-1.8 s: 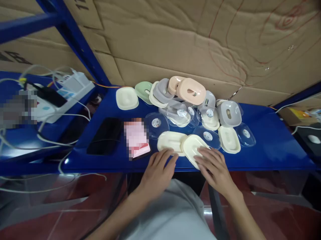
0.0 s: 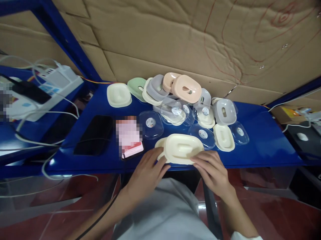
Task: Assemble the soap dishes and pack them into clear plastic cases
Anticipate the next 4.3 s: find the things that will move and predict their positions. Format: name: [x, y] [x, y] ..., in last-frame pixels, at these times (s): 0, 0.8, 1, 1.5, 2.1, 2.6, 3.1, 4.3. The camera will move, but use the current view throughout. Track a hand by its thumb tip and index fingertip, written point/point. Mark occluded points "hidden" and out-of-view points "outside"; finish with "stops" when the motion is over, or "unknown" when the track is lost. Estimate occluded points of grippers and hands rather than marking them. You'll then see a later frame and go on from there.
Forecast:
cream oval soap tray: [184, 148] [174, 165] [173, 164] [172, 160] [172, 170] [167, 168] [159, 179] [160, 176]
cream oval soap tray: [170, 147] [170, 147] [170, 147] [170, 147] [170, 147] [170, 147] [174, 146] [194, 144]
grey slotted soap dish: [225, 111] [228, 111] [230, 114] [172, 161] [170, 171] [165, 169] [156, 183] [156, 184]
left hand: [165, 165]/[169, 161] [157, 179]/[163, 176] [159, 177]/[165, 175] [160, 174]/[151, 154] [156, 184]/[156, 153] [146, 170]/[152, 158] [140, 169]/[148, 162] [141, 178]/[143, 167]
right hand: [197, 165]/[189, 160] [221, 120]/[224, 115] [227, 132]/[227, 124] [190, 176]/[179, 171] [183, 176]/[175, 176] [177, 186]/[171, 179] [181, 163]/[176, 152] [201, 155]/[199, 151]

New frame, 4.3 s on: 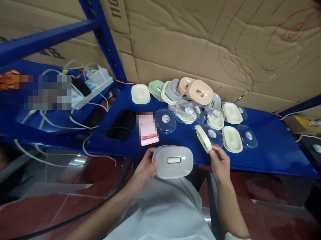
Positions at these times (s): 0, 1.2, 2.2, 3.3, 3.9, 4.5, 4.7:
cream oval soap tray: [173, 161] [180, 158] hidden hidden hidden hidden hidden
cream oval soap tray: [203, 139] [185, 139] [185, 139] [185, 139] [187, 145] [185, 147] [184, 148]
grey slotted soap dish: [173, 162] [180, 158] [178, 159] [275, 151] [267, 144] stops
clear plastic lid with sticker: [213, 136] [187, 155] [179, 159] [276, 150] [268, 143] stops
cream oval soap tray: [232, 139] [232, 139] [232, 139] [232, 139] [231, 139] [209, 135] [209, 135]
clear plastic lid with sticker: [248, 137] [248, 137] [248, 137] [248, 137] [248, 137] [244, 132] [241, 135]
left hand: [159, 159]/[158, 153] [166, 156]/[170, 146] [160, 156]/[168, 145] [176, 166]/[183, 153] [178, 160]/[182, 153] [175, 157]/[178, 156] [175, 158]/[177, 157]
right hand: [209, 150]/[207, 147] [201, 165]/[199, 154] [191, 173]/[183, 166] [269, 156]/[287, 149] [224, 148]/[228, 138] [229, 137]/[236, 129] [235, 137]/[241, 133]

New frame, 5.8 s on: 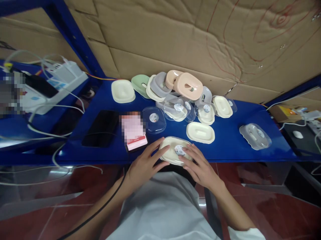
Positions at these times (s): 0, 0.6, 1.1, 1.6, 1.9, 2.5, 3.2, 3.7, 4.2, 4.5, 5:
clear plastic lid with sticker: [177, 150] [179, 152] [181, 152] [180, 151] [180, 152] [180, 150] [178, 149] [178, 149] [184, 146] [195, 145] [188, 141]
left hand: [168, 163]/[170, 145] [168, 163]/[171, 147] [170, 163]/[172, 147] [169, 161]/[173, 148] [168, 161]/[175, 147] [168, 160]/[173, 146] [165, 158]/[169, 146] [165, 158]/[168, 145] [166, 160]/[170, 148] [170, 162]/[175, 157] [168, 160]/[172, 153]
right hand: [186, 166]/[179, 159] [183, 168]/[183, 157] [185, 167]/[186, 154] [187, 166]/[186, 153] [186, 167]/[187, 154] [187, 165]/[187, 153] [187, 163]/[181, 153] [187, 164]/[182, 153] [192, 162]/[194, 151] [201, 160]/[204, 151] [195, 155]/[194, 144]

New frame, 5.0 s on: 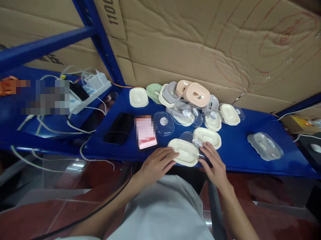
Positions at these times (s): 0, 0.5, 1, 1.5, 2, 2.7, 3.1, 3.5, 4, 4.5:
cream oval soap tray: [184, 153] [182, 152] [182, 152] [181, 152] [179, 153] [180, 151] [182, 148] [181, 145] [182, 139] [188, 137]
cream oval soap tray: [207, 138] [207, 138] [207, 138] [207, 138] [207, 138] [207, 138] [207, 138] [207, 138] [209, 141] [196, 151]
clear plastic lid with sticker: [194, 143] [195, 142] [193, 148] [197, 146] [207, 141] [234, 140] stops
left hand: [174, 161]/[179, 154] [173, 162]/[177, 159] [172, 161]/[177, 156] [172, 162]/[176, 161] [172, 163]/[176, 162] [173, 162]/[178, 159] [178, 159]/[180, 157] [176, 155]/[178, 153] [180, 151]/[182, 149] [188, 145]/[189, 143]
right hand: [201, 159]/[201, 147] [200, 156]/[200, 147] [201, 163]/[199, 153] [205, 159]/[204, 150] [214, 155]/[214, 146] [225, 150]/[225, 142] [211, 130]/[210, 120] [210, 124]/[214, 110] [210, 157]/[206, 147] [204, 164]/[198, 156]

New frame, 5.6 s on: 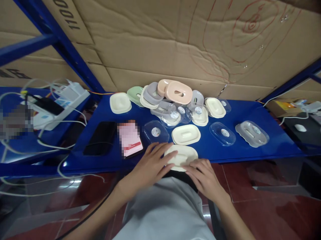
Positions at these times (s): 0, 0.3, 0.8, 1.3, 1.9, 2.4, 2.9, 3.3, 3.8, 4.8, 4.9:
cream oval soap tray: [186, 135] [186, 135] [186, 135] [186, 135] [186, 135] [186, 135] [186, 135] [186, 135] [186, 135] [196, 138] [199, 140]
cream oval soap tray: [181, 157] [181, 156] [178, 156] [173, 155] [172, 157] [172, 156] [173, 156] hidden hidden hidden hidden
clear plastic lid with sticker: [223, 134] [223, 134] [223, 134] [223, 134] [223, 134] [223, 134] [182, 156] [171, 155] [175, 157] [220, 128] [220, 128]
peach slotted soap dish: [179, 93] [179, 93] [177, 92] [184, 118] [171, 156] [171, 155] [170, 156] [168, 156] [172, 158] [220, 129] [220, 129]
clear plastic lid with sticker: [155, 133] [155, 133] [155, 133] [155, 133] [155, 133] [155, 133] [155, 133] [155, 133] [155, 133] [166, 144] [167, 144]
left hand: [172, 162]/[177, 153] [170, 168]/[173, 163] [165, 167]/[169, 166] [161, 165]/[165, 162] [162, 169]/[164, 158] [162, 169]/[167, 159] [163, 168]/[162, 146] [161, 168]/[161, 147] [161, 170]/[162, 151] [164, 156]/[168, 148] [164, 157]/[169, 149]
right hand: [190, 173]/[182, 167] [206, 154]/[202, 144] [180, 108]/[182, 88] [191, 132]/[187, 119] [180, 171]/[175, 158] [202, 151]/[204, 136] [190, 170]/[186, 153] [179, 171]/[171, 156] [185, 173]/[180, 158] [198, 152]/[193, 145] [201, 154]/[197, 147]

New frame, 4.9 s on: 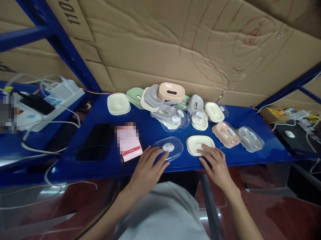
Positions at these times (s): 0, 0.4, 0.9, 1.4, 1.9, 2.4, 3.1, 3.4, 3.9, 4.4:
cream oval soap tray: [200, 145] [179, 153] [178, 154] [172, 153] [171, 153] [170, 152] [171, 152] [171, 152] [169, 154] [169, 153]
clear plastic lid with sticker: [168, 149] [175, 147] [179, 152] [175, 150] [175, 148] [199, 138] stops
cream oval soap tray: [214, 112] [214, 112] [214, 112] [214, 112] [214, 112] [214, 112] [221, 108] [217, 108] [222, 114] [222, 114]
grey slotted soap dish: [196, 104] [196, 104] [196, 104] [196, 104] [196, 104] [196, 104] [196, 104] [196, 104] [195, 101] [205, 96]
left hand: [166, 162]/[170, 154] [172, 161]/[175, 155] [170, 163]/[177, 152] [166, 161]/[171, 150] [168, 162]/[170, 147] [164, 161]/[168, 159] [167, 162]/[169, 161] [167, 161]/[169, 161] [167, 163]/[169, 162] [167, 163]/[170, 157]
right hand: [202, 159]/[198, 152] [189, 164]/[194, 145] [186, 164]/[189, 152] [185, 163]/[183, 153] [187, 161]/[186, 151] [209, 140]/[209, 130] [220, 113]/[222, 111] [214, 109]/[214, 107] [193, 95]/[198, 102] [210, 106]/[209, 104]

